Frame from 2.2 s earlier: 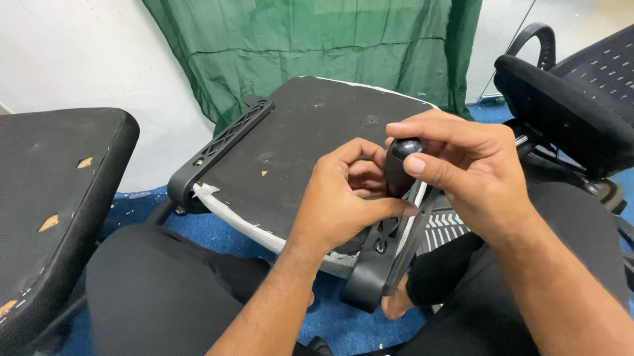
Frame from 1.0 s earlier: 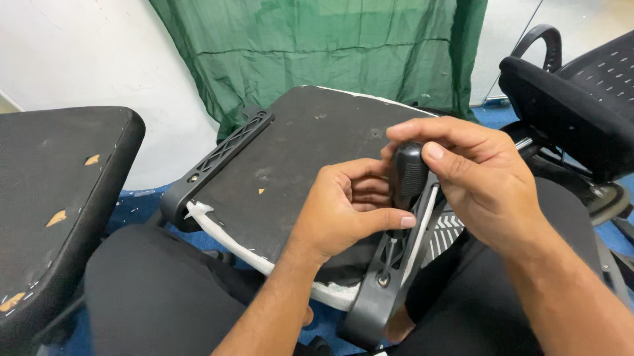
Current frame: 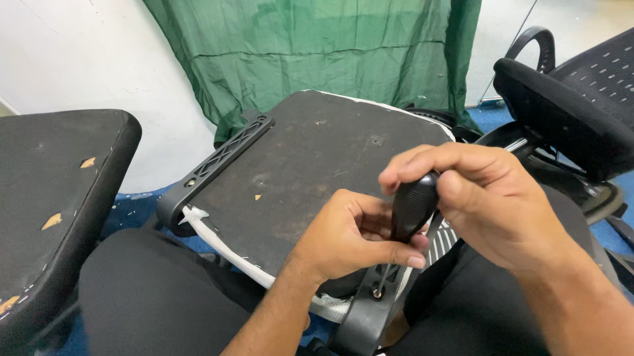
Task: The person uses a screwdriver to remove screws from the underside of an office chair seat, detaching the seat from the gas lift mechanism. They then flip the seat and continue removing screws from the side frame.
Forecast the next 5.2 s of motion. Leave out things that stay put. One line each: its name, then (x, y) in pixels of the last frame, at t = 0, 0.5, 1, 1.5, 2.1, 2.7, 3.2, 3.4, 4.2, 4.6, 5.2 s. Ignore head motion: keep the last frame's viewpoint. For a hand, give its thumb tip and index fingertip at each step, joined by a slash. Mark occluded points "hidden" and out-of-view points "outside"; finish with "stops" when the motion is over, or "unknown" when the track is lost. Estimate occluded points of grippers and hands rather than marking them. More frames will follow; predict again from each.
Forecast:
black-handled screwdriver: (409, 216) (409, 214) (413, 218) (417, 217) (412, 208) (413, 207) (415, 209) (408, 204) (438, 193) (432, 195) (411, 211)
left hand: (417, 260)/(422, 232) (419, 256)/(425, 227) (417, 263)/(421, 234) (416, 262)/(421, 230) (413, 242)/(418, 208) (409, 243)/(406, 210) (390, 268)/(399, 224) (378, 293)/(384, 245) (391, 327)/(364, 276) (388, 317)/(357, 288) (387, 317)/(351, 287)
right hand: (448, 178)/(411, 176) (413, 188)/(397, 171) (439, 192)/(415, 178) (461, 185)/(428, 174) (453, 185)/(427, 166) (444, 169)/(429, 161) (460, 161)/(420, 146) (454, 156)/(408, 142) (499, 132)/(451, 122) (490, 136)/(442, 125) (456, 171)/(425, 144)

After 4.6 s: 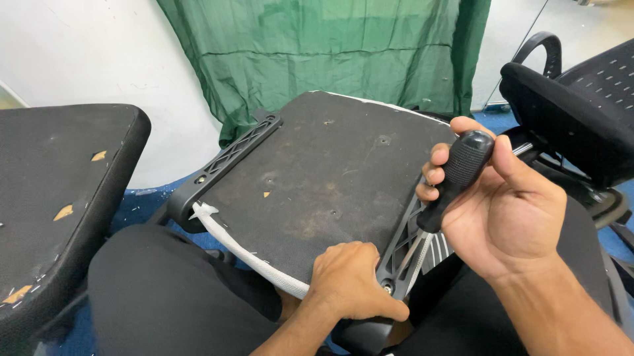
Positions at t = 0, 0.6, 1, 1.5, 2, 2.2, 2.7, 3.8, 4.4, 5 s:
black-handled screwdriver: (446, 193) (427, 207) (416, 211) (434, 210) (449, 266) (448, 269) (444, 266) (435, 282) stops
left hand: (397, 314)/(366, 284) (396, 313)/(360, 284) (394, 311)/(360, 286) (393, 310)/(362, 287) (366, 304)/(351, 285) (362, 304)/(349, 284) (359, 305)/(341, 287) stops
right hand: (506, 135)/(458, 124) (474, 168)/(441, 142) (449, 181)/(422, 152) (388, 223)/(388, 211) (371, 296)/(396, 268) (364, 297)/(389, 262) (381, 291)/(391, 276) (370, 296)/(379, 283) stops

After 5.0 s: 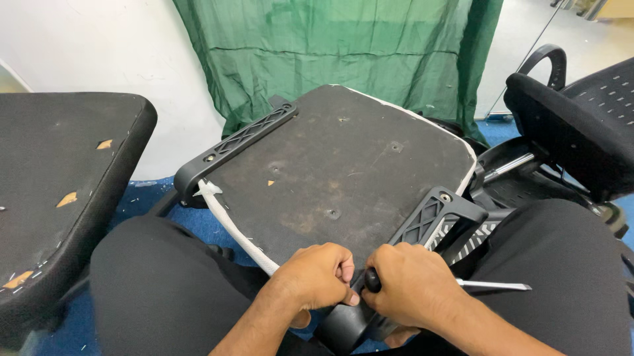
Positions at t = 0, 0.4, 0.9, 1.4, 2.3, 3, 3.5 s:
black-handled screwdriver: (433, 282) (388, 246) (352, 201) (353, 196) (467, 178) (437, 207) (431, 209)
left hand: (356, 305)/(339, 286) (353, 305)/(338, 280) (353, 293)/(287, 252) (358, 289)/(310, 252) (378, 291)/(386, 279) stops
right hand: (368, 292)/(378, 281) (373, 276)/(360, 268) (360, 227)/(331, 215) (356, 232)/(336, 212) (511, 143)/(499, 111) (447, 187)/(465, 152) (430, 192)/(461, 153)

